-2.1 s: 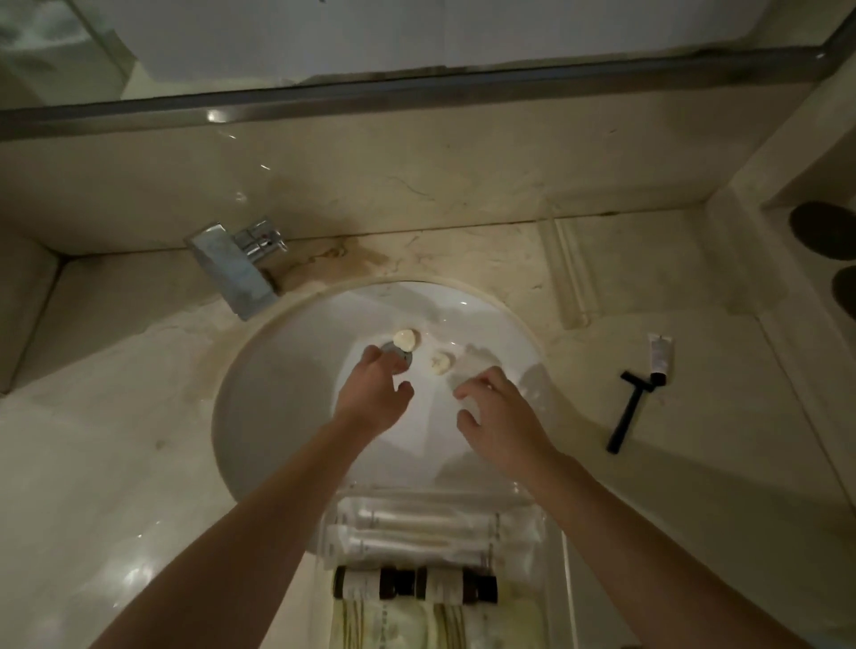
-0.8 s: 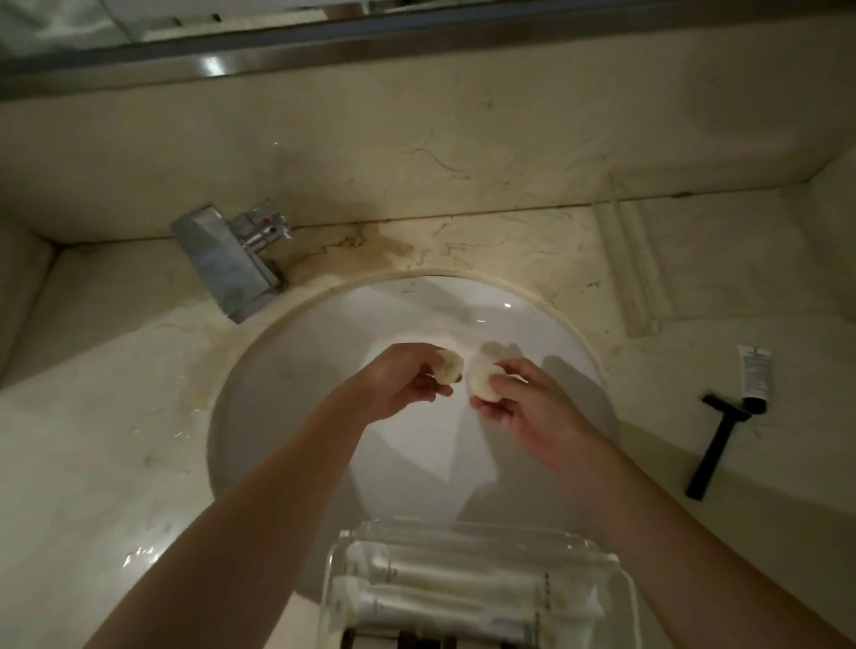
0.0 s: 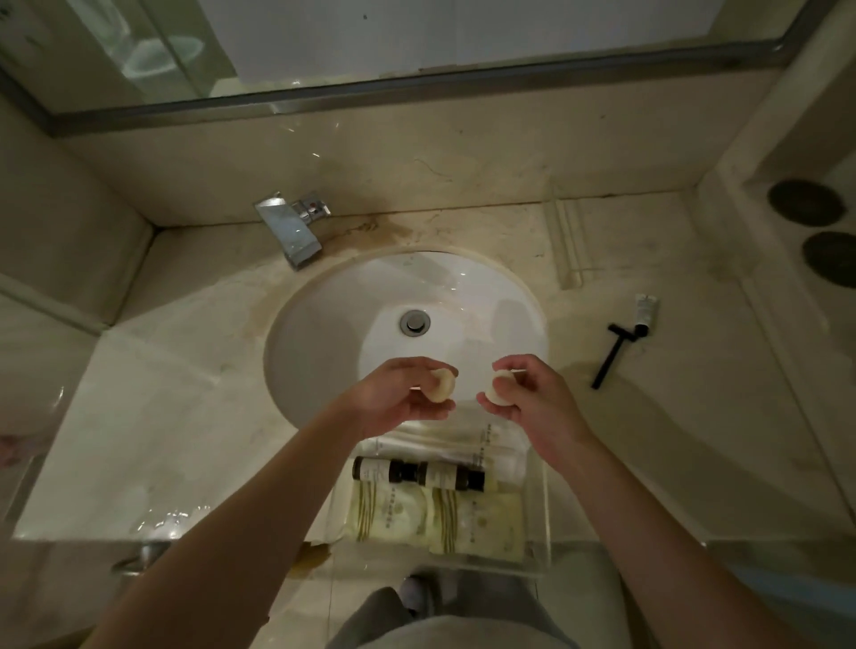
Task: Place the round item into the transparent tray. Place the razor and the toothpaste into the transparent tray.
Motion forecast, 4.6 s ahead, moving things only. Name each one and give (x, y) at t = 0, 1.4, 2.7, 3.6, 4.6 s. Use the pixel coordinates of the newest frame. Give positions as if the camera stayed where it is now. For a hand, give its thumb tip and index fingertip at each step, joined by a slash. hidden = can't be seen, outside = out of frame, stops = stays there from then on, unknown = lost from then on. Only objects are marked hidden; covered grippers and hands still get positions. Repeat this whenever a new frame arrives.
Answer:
small round wrapped soap: (440, 384) hidden (517, 498) hidden (517, 495)
small round wrapped soap: (500, 388) hidden (518, 539) stops
left hand: (439, 386)/(458, 377) (488, 522)/(499, 532) (519, 507)/(505, 505) (509, 496)/(496, 526) (550, 423)/(547, 417)
right hand: (492, 385)/(492, 373) (510, 478)/(502, 473) (546, 454)/(531, 442) (514, 475)/(512, 468) (566, 410)/(566, 391)

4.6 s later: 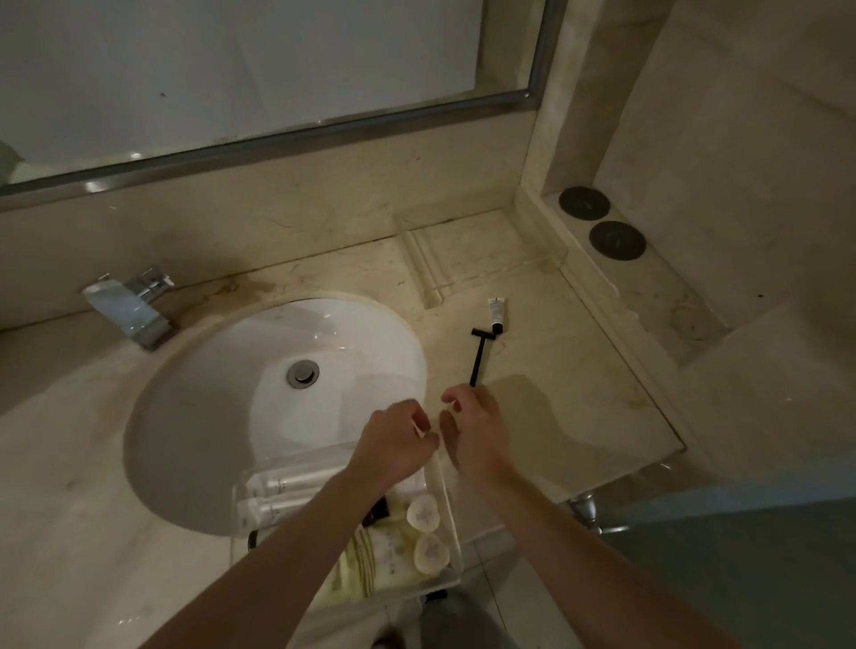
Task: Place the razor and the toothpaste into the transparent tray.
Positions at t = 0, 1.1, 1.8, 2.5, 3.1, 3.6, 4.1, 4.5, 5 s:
black razor: (479, 356) (464, 347) (390, 390) (379, 336) (276, 440) (250, 528) (271, 547) (318, 529) (298, 547)
small white toothpaste tube with black cap: (498, 314) (491, 330) (432, 378) (414, 380) (321, 508) (283, 619) (290, 617) stops
left hand: (433, 434)/(430, 429) (450, 361)/(450, 363) (374, 401)/(384, 405) (396, 350)/(394, 361) (301, 496)/(259, 484) (229, 550)/(228, 586) (253, 569)/(262, 573) (305, 561)/(284, 568) (231, 553)/(220, 544)
right hand: (448, 418)/(444, 401) (501, 341)/(503, 333) (434, 383)/(427, 354) (423, 353)/(418, 359) (322, 511)/(328, 501) (301, 598)/(308, 574) (332, 554)/(343, 549) (299, 521)/(300, 535) (291, 560)/(296, 548)

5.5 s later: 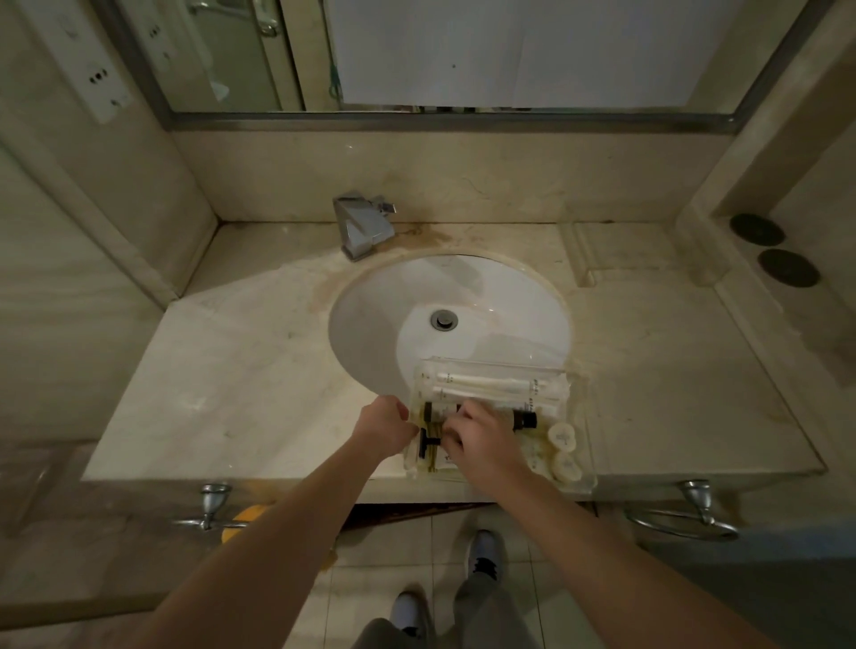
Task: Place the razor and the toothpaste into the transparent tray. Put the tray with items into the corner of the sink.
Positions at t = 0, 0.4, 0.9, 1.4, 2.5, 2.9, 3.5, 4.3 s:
small round wrapped soap: (562, 436) (578, 432) (599, 426) (717, 372) (687, 321) (685, 313) (683, 300) hidden
small round wrapped soap: (567, 467) (581, 462) (597, 455) (715, 394) (688, 340) hidden hidden hidden
black razor: (436, 440) (456, 444) (489, 422) (606, 356) (594, 319) (597, 308) stops
small white toothpaste tube with black cap: (461, 461) (461, 461) (501, 434) (622, 362) (607, 322) (608, 309) stops
transparent tray of toiletries: (495, 424) (495, 424) (529, 406) (645, 349) (626, 310) (629, 299) stops
left hand: (411, 425)/(409, 422) (410, 423)/(411, 428) (445, 404)/(450, 401) (568, 333)/(572, 332) (577, 276)/(558, 291) (584, 274)/(553, 292) (586, 276)/(557, 292) (587, 277)/(558, 303)
right hand: (447, 437)/(447, 435) (540, 419)/(538, 422) (622, 428)/(617, 426) (738, 377)/(736, 383) (700, 319)/(696, 327) (677, 289)/(696, 308) (657, 286)/(705, 302) (633, 300)/(640, 289)

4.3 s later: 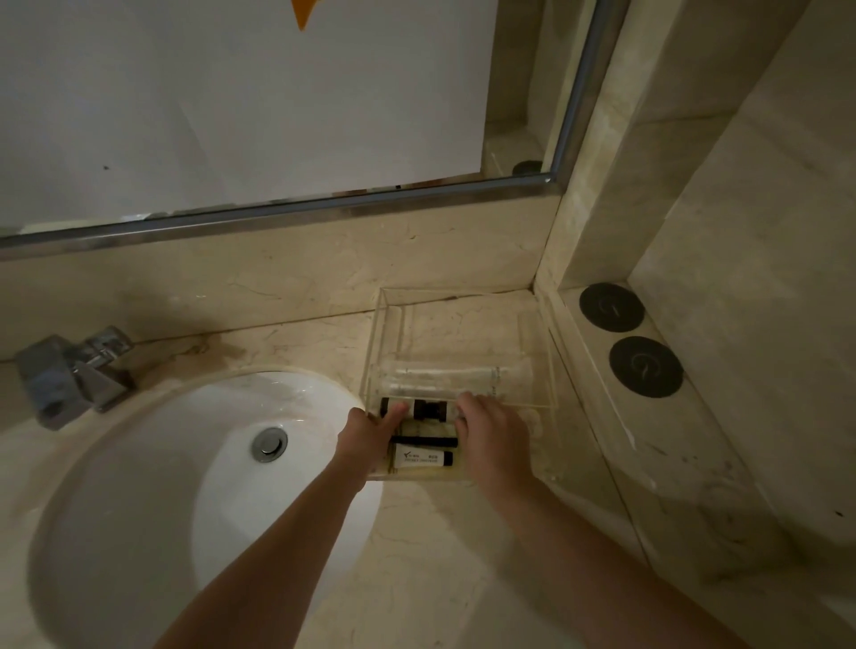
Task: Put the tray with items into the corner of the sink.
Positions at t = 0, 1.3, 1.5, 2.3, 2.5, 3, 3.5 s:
small round wrapped soap: hidden (540, 403) (540, 402) (538, 377) (536, 368) (530, 341) (532, 333)
black razor: (424, 442) (441, 429) (435, 430) (442, 410) (440, 401) (435, 368) (438, 361)
small white toothpaste tube with black cap: (424, 458) (433, 445) (442, 444) (447, 424) (446, 414) (441, 380) (446, 372)
transparent tray of toiletries: (457, 418) (470, 403) (471, 402) (472, 381) (472, 372) (471, 346) (473, 338)
left hand: (404, 401)/(384, 427) (418, 395)/(387, 413) (428, 397)/(388, 415) (427, 387)/(383, 398) (415, 393)/(395, 400) (431, 408)/(394, 393) (425, 392)/(392, 379)
right hand: (460, 431)/(461, 423) (449, 426)/(471, 406) (444, 472)/(452, 403) (453, 448)/(467, 384) (456, 441)/(468, 384) (465, 404)/(470, 375) (474, 389)/(477, 373)

